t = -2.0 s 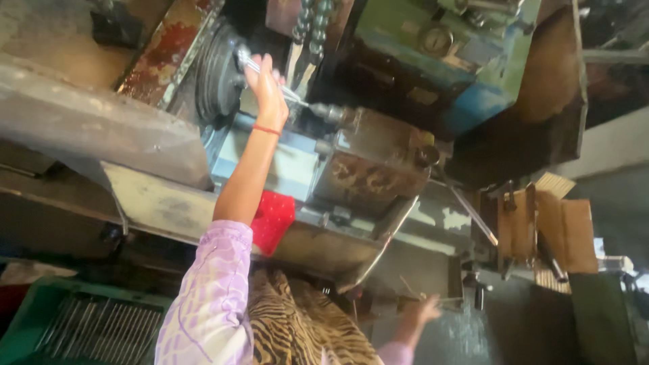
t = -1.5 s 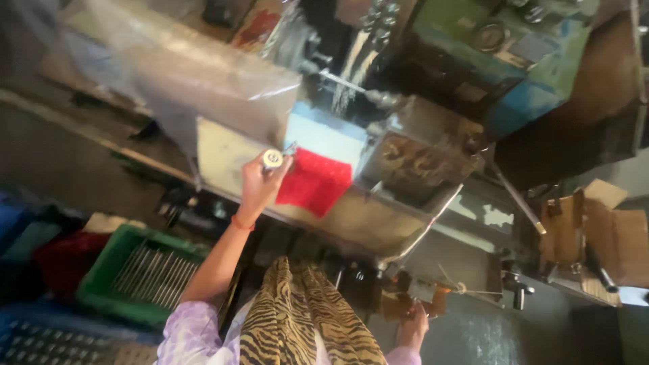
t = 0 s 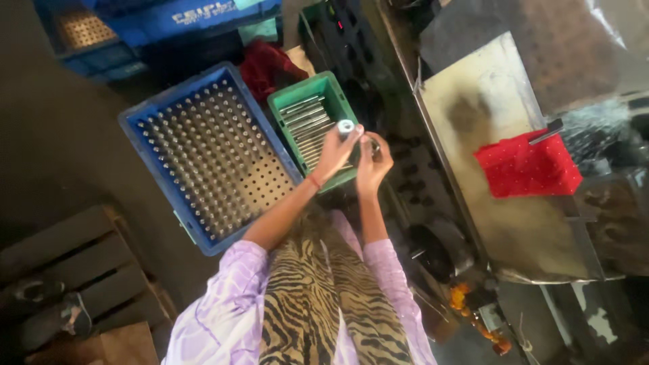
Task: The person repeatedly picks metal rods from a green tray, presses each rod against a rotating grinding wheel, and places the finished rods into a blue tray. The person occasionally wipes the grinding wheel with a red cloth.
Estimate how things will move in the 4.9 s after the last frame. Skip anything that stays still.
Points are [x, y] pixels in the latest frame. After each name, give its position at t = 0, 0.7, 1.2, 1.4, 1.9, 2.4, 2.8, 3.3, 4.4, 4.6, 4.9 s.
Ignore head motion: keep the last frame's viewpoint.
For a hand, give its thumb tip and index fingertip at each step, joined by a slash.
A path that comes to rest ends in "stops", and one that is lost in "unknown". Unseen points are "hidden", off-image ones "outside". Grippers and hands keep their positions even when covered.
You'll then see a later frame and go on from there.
steel rod: [343, 138] hidden hidden hidden hidden hidden hidden hidden [266, 197] [266, 197] hidden
steel rod: hidden hidden hidden hidden hidden hidden hidden hidden [364, 194] [381, 194] [389, 204]
metal ring clamp with stem: [346, 127] [422, 198] [405, 192] [406, 198] [401, 192] [395, 190] [392, 194] [389, 192] [385, 174] [392, 186] [395, 203]
left hand: [361, 126]/[358, 132] [252, 169]/[246, 160] [246, 159]/[243, 164] [248, 153]/[243, 159] [252, 160]/[253, 164] [248, 156]/[246, 154] [243, 167]/[242, 170] [258, 197]/[260, 189] [385, 182]/[392, 167] [398, 200]/[401, 184] [398, 218]/[405, 202]
right hand: [364, 135]/[366, 132] [431, 213]/[433, 212] [417, 209]/[420, 206] [417, 213]/[420, 211] [412, 209]/[415, 205] [405, 208]/[408, 203] [402, 211]/[405, 206] [400, 210]/[403, 205] [405, 197]/[404, 189] [413, 210]/[405, 203] [421, 213]/[401, 220]

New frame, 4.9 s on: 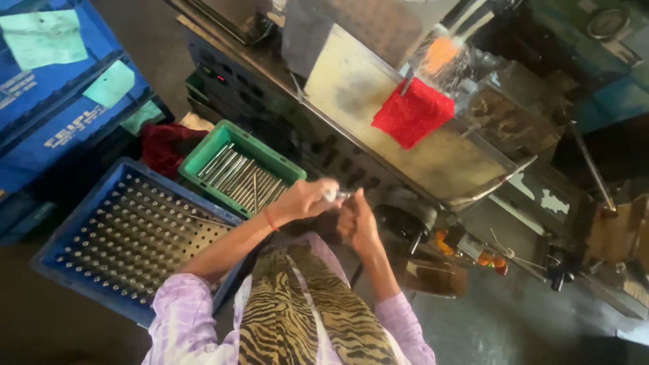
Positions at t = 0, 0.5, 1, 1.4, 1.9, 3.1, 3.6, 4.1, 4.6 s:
steel rod: hidden hidden hidden hidden hidden [443, 39] [440, 41] [463, 46] [440, 55]
steel rod: [324, 198] [325, 201] [356, 186] [388, 174] [445, 139] [436, 61] [437, 59] [456, 41] [444, 52]
metal ring clamp with stem: [332, 195] [343, 173] [362, 180] [392, 171] [460, 129] hidden hidden [450, 23] [430, 36]
metal ring clamp with stem: hidden hidden hidden hidden hidden [429, 26] [427, 28] [456, 26] [426, 38]
long metal lever: [592, 167] [592, 167] [592, 167] [592, 167] [592, 167] [577, 169] [573, 173] [575, 170] [577, 169]
left hand: [338, 205]/[336, 188] [357, 178]/[351, 181] [381, 190]/[372, 184] [413, 179]/[406, 173] [478, 137]/[468, 139] [450, 34]/[444, 32] [448, 33]/[440, 27] [471, 29]/[459, 21] [453, 40]/[437, 33]
right hand: [360, 191]/[348, 206] [369, 192]/[369, 194] [380, 202]/[383, 198] [405, 193]/[405, 192] [468, 172]/[469, 174] [607, 181]/[596, 201] [604, 187]/[592, 207] [612, 185]/[598, 203] [612, 186]/[597, 204]

